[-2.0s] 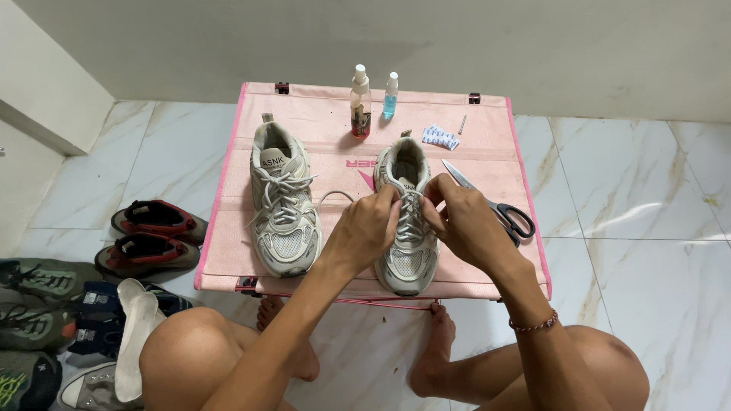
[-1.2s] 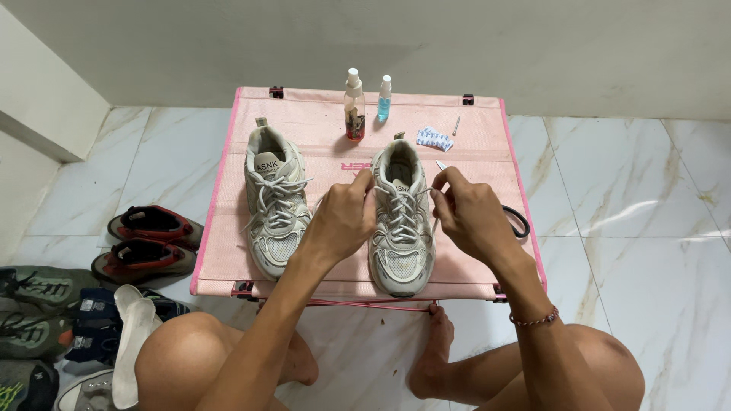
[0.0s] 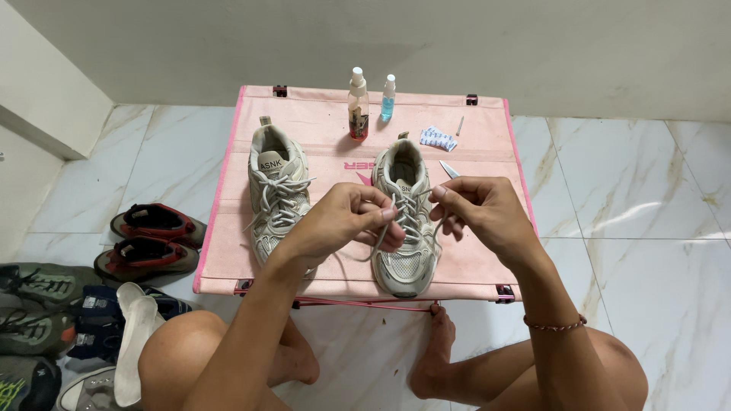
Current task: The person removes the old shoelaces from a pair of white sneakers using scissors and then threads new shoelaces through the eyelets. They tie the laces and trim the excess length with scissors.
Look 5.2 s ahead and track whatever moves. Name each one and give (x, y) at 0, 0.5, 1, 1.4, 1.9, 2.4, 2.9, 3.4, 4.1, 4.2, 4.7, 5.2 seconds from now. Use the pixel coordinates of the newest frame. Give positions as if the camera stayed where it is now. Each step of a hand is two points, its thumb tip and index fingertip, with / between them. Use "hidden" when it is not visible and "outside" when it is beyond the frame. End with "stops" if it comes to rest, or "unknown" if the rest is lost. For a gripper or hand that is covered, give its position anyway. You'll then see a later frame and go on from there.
left hand: (396, 214)/(400, 218) (411, 200)/(411, 193) (417, 212)/(411, 199) (417, 209)/(417, 211) (396, 227)/(396, 220) (396, 207)/(398, 211) (401, 220)/(407, 221) (401, 223)/(407, 221) (404, 221)/(406, 221) (402, 223)/(405, 222) (399, 221)/(399, 221) (394, 221)/(394, 222)
right hand: (437, 191)/(429, 198) (419, 202)/(415, 196) (422, 214)/(417, 210) (423, 211)/(419, 207) (416, 227)/(407, 213) (409, 215)/(408, 220) (416, 219)/(410, 212) (418, 203)/(412, 197) (431, 205)/(424, 187) (433, 205)/(432, 185) (436, 196)/(423, 186) (476, 186)/(476, 170)

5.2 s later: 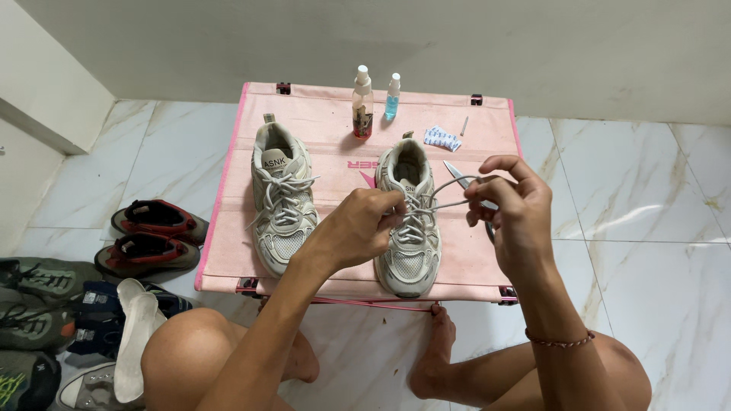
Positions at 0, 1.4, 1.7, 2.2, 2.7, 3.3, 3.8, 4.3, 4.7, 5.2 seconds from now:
white shoelace: (418, 208) (409, 203) (410, 208) (410, 201) (410, 196) (411, 192) (411, 194) (415, 200) (413, 200) (408, 196)
left hand: (397, 221)/(398, 222) (345, 211)/(355, 213) (389, 212)/(391, 208) (385, 190)/(383, 203) (405, 173)/(406, 176) (406, 176)/(405, 165) (412, 185)/(411, 162) (414, 195)/(426, 194) (413, 194)/(418, 191) (399, 199)/(394, 172)
right hand: (481, 187)/(481, 171) (466, 212)/(467, 209) (430, 220)/(432, 211) (455, 182)/(449, 194) (426, 181)/(419, 177) (419, 186)/(417, 169) (407, 196)/(412, 178) (426, 181)/(421, 180) (416, 182)/(414, 177) (413, 192)/(413, 186)

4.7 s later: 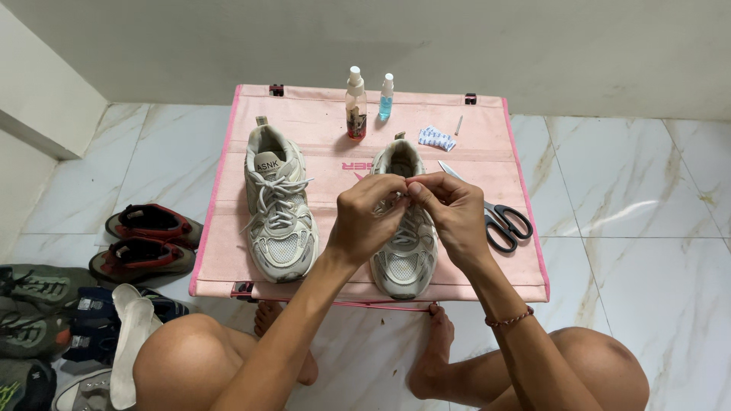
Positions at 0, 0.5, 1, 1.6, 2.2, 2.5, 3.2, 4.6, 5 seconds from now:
white sneaker: (402, 223) (402, 223) (402, 223) (402, 223) (400, 221) (380, 211) stops
white shoelace: (405, 201) (401, 197) (400, 199) (399, 201) (391, 203) (375, 196) (365, 200) stops
spray bottle with red liquid: (355, 105) (355, 105) (355, 105) (355, 105) (355, 105) (355, 105) (352, 105) (435, 165) (433, 178)
left hand: (405, 195)/(411, 192) (392, 201)/(386, 173) (388, 185)/(362, 167) (364, 190)/(340, 177) (376, 199)/(376, 195) (374, 210)/(361, 191) (378, 223)/(353, 194) (379, 291)/(374, 291) (408, 335)/(408, 341)
right hand: (409, 183)/(407, 177) (406, 193)/(405, 187) (420, 189)/(419, 189) (433, 191)/(433, 196) (388, 196)/(404, 204) (368, 188)/(379, 192) (334, 100)/(359, 92) (417, 137)/(428, 190) (413, 154)/(432, 203)

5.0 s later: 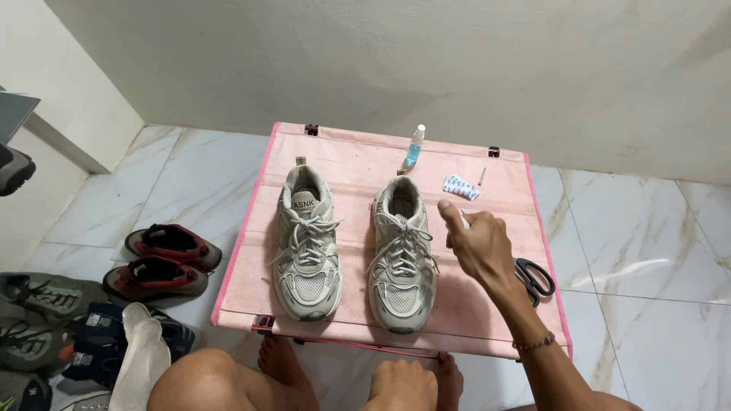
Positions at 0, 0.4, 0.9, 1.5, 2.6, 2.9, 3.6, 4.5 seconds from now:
white sneaker: (307, 245) (307, 245) (307, 240) (348, 248) (341, 255) (341, 255) (336, 254) (357, 257)
spray bottle with red liquid: (461, 228) (461, 253) (449, 246) (445, 224) (388, 198) (393, 216) (432, 261) (467, 252)
left hand: (422, 385)/(421, 391) (422, 399)/(422, 403) (351, 241)/(274, 187) (374, 262)/(329, 205) (307, 270)/(315, 261) (310, 270)/(318, 260) (378, 244)/(367, 206) (425, 247)/(421, 235)
right hand: (444, 204)/(459, 253) (442, 227)/(456, 281) (435, 216)/(435, 264) (425, 194)/(431, 246) (367, 172)/(398, 219) (374, 195)/(399, 238) (412, 242)/(414, 267) (446, 242)/(447, 255)

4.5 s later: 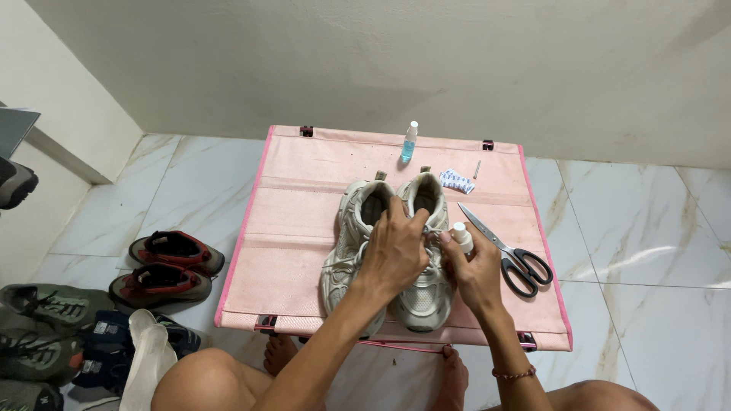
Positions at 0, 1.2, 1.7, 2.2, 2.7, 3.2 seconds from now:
white sneaker: (356, 253) (371, 251) (371, 254) (373, 246) (376, 246) (369, 246)
spray bottle with red liquid: (463, 242) (403, 127) (387, 145) stops
left hand: (423, 240)/(419, 229) (401, 246)/(407, 230) (404, 243)/(409, 223) (414, 245)/(427, 228) (417, 245)/(431, 236) (421, 226)/(425, 219)
right hand: (442, 234)/(444, 247) (387, 129)/(394, 120) (375, 146)/(390, 134) (455, 183)/(464, 166) (453, 190)/(459, 188) (457, 189)/(466, 186)

